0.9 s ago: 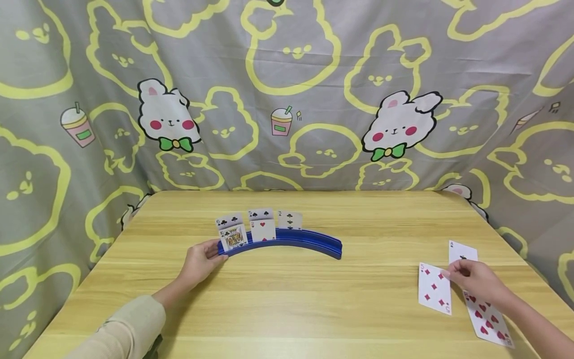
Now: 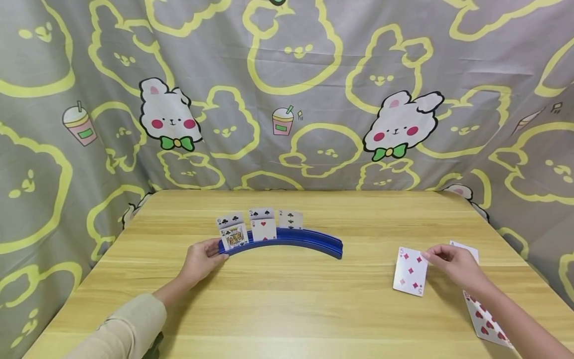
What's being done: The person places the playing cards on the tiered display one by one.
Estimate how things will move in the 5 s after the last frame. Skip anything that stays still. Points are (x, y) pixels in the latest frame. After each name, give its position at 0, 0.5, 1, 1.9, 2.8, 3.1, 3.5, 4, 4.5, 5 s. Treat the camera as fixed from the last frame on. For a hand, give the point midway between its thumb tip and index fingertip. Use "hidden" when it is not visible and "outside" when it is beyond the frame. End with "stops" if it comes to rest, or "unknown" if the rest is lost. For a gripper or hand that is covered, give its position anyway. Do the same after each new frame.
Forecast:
five of diamonds playing card: (411, 271) (393, 260) (380, 252) (346, 241) (309, 234) (303, 231) (296, 230) (295, 229) stops
right hand: (428, 258) (414, 248) (401, 243) (364, 234) (322, 228) (316, 226) (308, 224) (305, 222) (302, 224) (300, 225)

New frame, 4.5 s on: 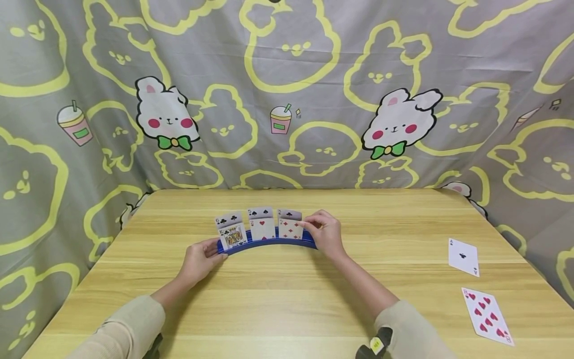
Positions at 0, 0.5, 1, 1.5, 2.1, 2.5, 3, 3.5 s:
right hand: (301, 223) (298, 224) (304, 224) (327, 220) (359, 221) (378, 221) (402, 224) (421, 226)

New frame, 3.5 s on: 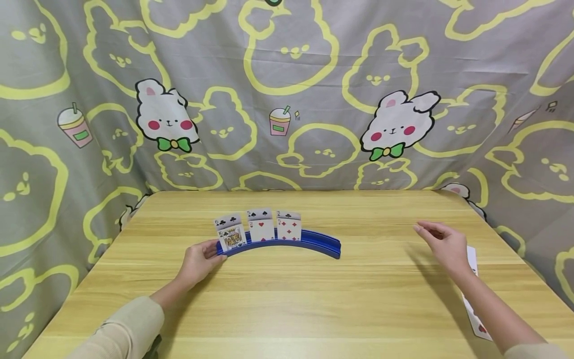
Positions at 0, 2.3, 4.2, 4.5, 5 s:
ace of clubs playing card: (472, 259) (461, 256) (456, 254) (450, 251) (444, 248)
right hand: (419, 227) (473, 250) (481, 250) (477, 247) (470, 243)

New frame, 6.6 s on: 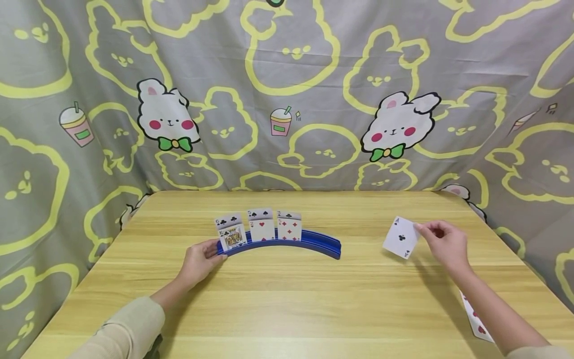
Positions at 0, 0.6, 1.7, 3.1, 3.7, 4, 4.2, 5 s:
ace of clubs playing card: (402, 237) (388, 232) (352, 225) (328, 223) (323, 224) stops
right hand: (424, 229) (409, 224) (368, 216) (338, 214) (332, 217) (331, 218) (331, 219) (365, 222)

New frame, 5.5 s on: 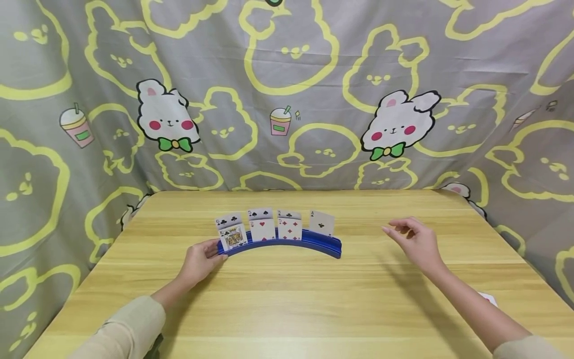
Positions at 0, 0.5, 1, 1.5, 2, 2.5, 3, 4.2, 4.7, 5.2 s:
eight of hearts playing card: (490, 300) (490, 300) (490, 300) (490, 300) (490, 300) (490, 300) (479, 313) (468, 308) (462, 304) (444, 296)
right hand: (390, 230) (418, 242) (439, 258) (456, 272) (473, 282) (492, 289) (493, 296) (489, 300) (490, 299) (478, 286)

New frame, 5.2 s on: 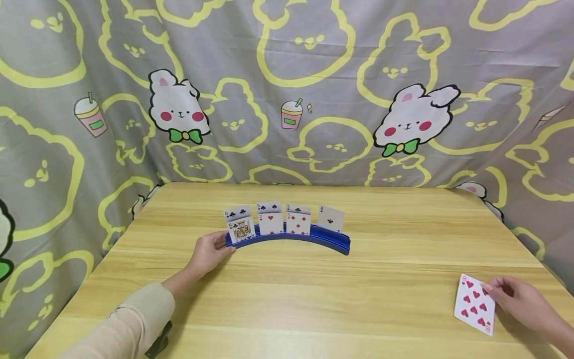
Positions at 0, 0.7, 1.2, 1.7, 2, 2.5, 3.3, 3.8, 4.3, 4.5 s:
eight of hearts playing card: (474, 304) (449, 284) (428, 267) (412, 250) (403, 243) (385, 235) (357, 231) (341, 230) (334, 229) (332, 229)
right hand: (492, 289) (469, 273) (449, 259) (433, 243) (424, 238) (406, 229) (373, 227) (355, 226) (345, 226) (342, 226)

